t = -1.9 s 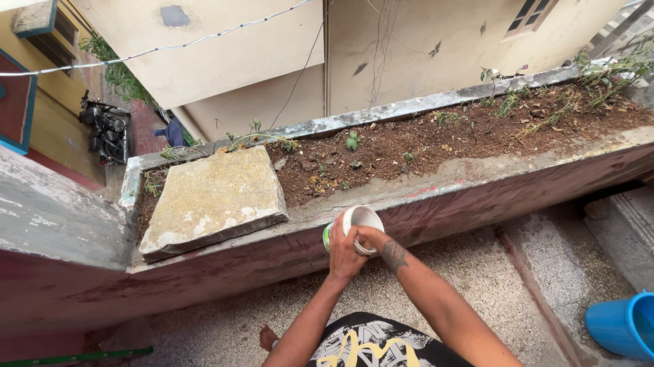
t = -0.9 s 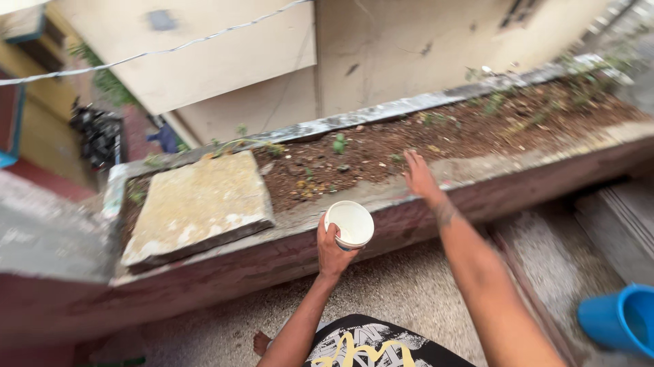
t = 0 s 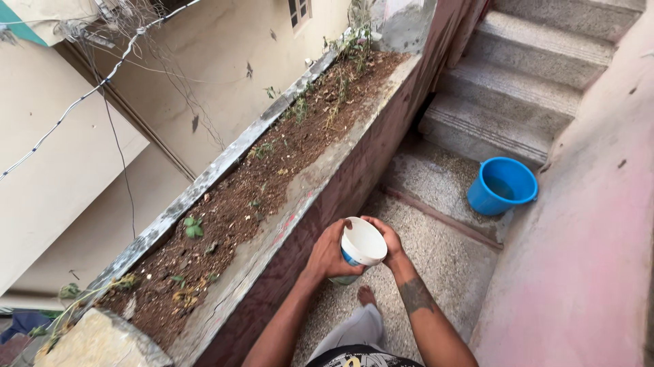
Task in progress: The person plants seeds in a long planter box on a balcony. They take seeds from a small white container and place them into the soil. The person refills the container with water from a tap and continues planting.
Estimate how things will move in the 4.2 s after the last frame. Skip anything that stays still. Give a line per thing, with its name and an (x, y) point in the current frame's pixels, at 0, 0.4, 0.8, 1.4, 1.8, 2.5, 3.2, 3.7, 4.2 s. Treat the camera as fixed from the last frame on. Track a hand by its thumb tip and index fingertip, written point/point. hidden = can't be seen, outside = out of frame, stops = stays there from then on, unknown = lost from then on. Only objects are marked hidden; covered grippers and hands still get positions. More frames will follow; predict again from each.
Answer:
small white plastic container with blue label: (362, 243) (325, 162) (318, 56) (307, 161) (308, 147) (360, 64) (414, 142) (535, 171) (583, 140)
left hand: (361, 268)/(349, 225) (339, 149)/(314, 122) (337, 29)/(321, 34) (318, 134)/(300, 134) (309, 111)/(305, 125) (366, 66)/(343, 56) (414, 160)/(405, 143) (497, 160)/(506, 136) (637, 104)/outside
right hand: (375, 219)/(361, 217) (339, 132)/(321, 139) (340, 38)/(319, 40) (307, 146)/(305, 151) (305, 137)/(306, 143) (368, 18)/(357, 8) (425, 160)/(430, 131) (520, 181)/(537, 183) (583, 139)/(600, 142)

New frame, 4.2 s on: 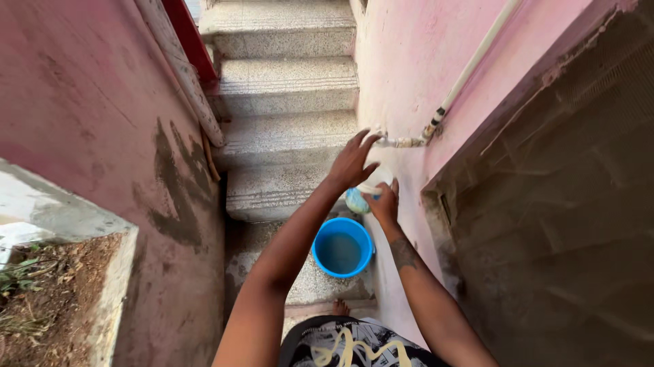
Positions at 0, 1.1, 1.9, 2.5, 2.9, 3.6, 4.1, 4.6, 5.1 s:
small white plastic container with blue label: (363, 196) (371, 173) stops
left hand: (377, 166)/(378, 138) (396, 146)/(383, 145) (391, 140)/(386, 147) (390, 147)/(384, 153) (392, 148)/(397, 138) (395, 136)/(379, 145) (392, 139)/(380, 145) stops
right hand: (363, 195)/(377, 191) (361, 180)/(374, 178) stops

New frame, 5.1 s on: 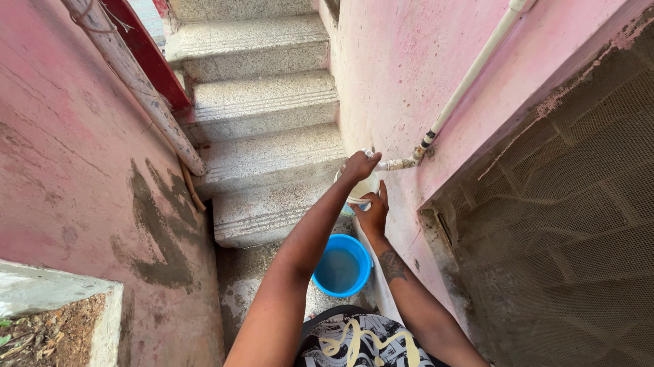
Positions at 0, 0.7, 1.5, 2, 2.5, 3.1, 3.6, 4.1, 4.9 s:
small white plastic container with blue label: (358, 191) (359, 192) (311, 242) (267, 324) (231, 364) outside outside outside outside
white tap handle: (369, 155) (363, 160) (356, 166) (356, 166) (356, 166) hidden hidden hidden hidden
left hand: (381, 153)/(369, 164) (380, 157)/(369, 165) (294, 241)/(292, 242) (260, 343)/(253, 346) outside outside outside outside outside
right hand: (350, 204)/(362, 198) (352, 204)/(363, 199) (319, 261)/(325, 252) (271, 335)/(264, 328) outside outside outside outside outside

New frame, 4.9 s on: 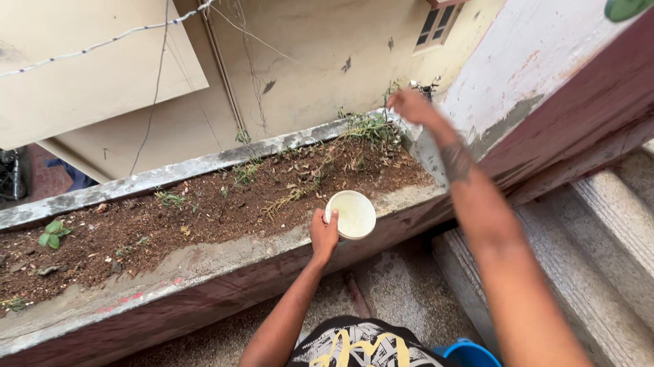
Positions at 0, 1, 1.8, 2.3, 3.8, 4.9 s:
right hand: (398, 109)/(390, 107) (337, 223)/(341, 220) (391, 157)/(382, 150) (325, 231)/(326, 228) (321, 227)/(323, 232) (328, 230)/(328, 230)

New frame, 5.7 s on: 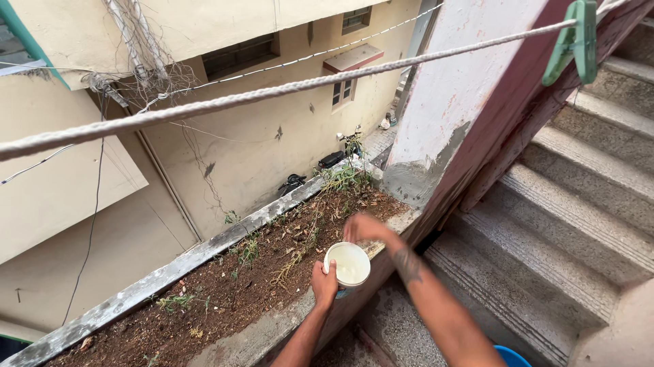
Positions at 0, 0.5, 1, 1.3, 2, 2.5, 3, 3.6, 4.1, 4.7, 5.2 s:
small white plastic container with blue label: (346, 267) (349, 270) (344, 265) (342, 264) (345, 264) (343, 261) (349, 261) (346, 271) (343, 274) (326, 288) (327, 306)
left hand: (332, 260)/(328, 273) (333, 262)/(331, 274) (328, 261)/(326, 274) (326, 258)/(323, 272) (329, 257)/(325, 270) (327, 257)/(326, 269) (332, 257)/(330, 268) (330, 264)/(329, 276) (326, 269)/(322, 284) (309, 282)/(305, 298) (309, 303)/(306, 318)
right hand: (352, 238)/(346, 236) (341, 262)/(338, 265) (374, 105)/(373, 95) (366, 137)/(366, 119) (331, 270)/(331, 273) (362, 131)/(360, 121) (354, 195)/(353, 197) (339, 276)/(343, 283) (353, 197)/(349, 194) (316, 283)/(315, 286) (324, 268)/(326, 268)

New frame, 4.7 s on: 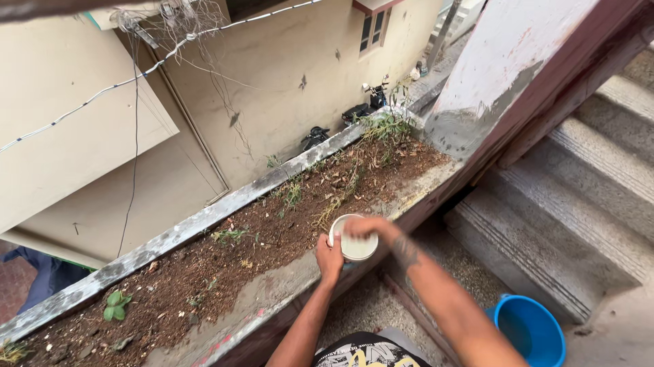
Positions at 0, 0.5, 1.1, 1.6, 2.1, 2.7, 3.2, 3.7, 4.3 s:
small white plastic container with blue label: (354, 240) (353, 256) (345, 270) (295, 319) (276, 357) outside outside outside outside
left hand: (337, 232)/(332, 247) (336, 251)/(332, 265) (326, 264)/(322, 279) (276, 318)/(273, 333) (254, 354)/outside outside outside outside outside
right hand: (343, 234)/(342, 237) (353, 220)/(355, 221) (325, 184)/(325, 197) (286, 316)/(288, 308) (270, 280)/(274, 276) outside outside (242, 322)/(244, 316) outside

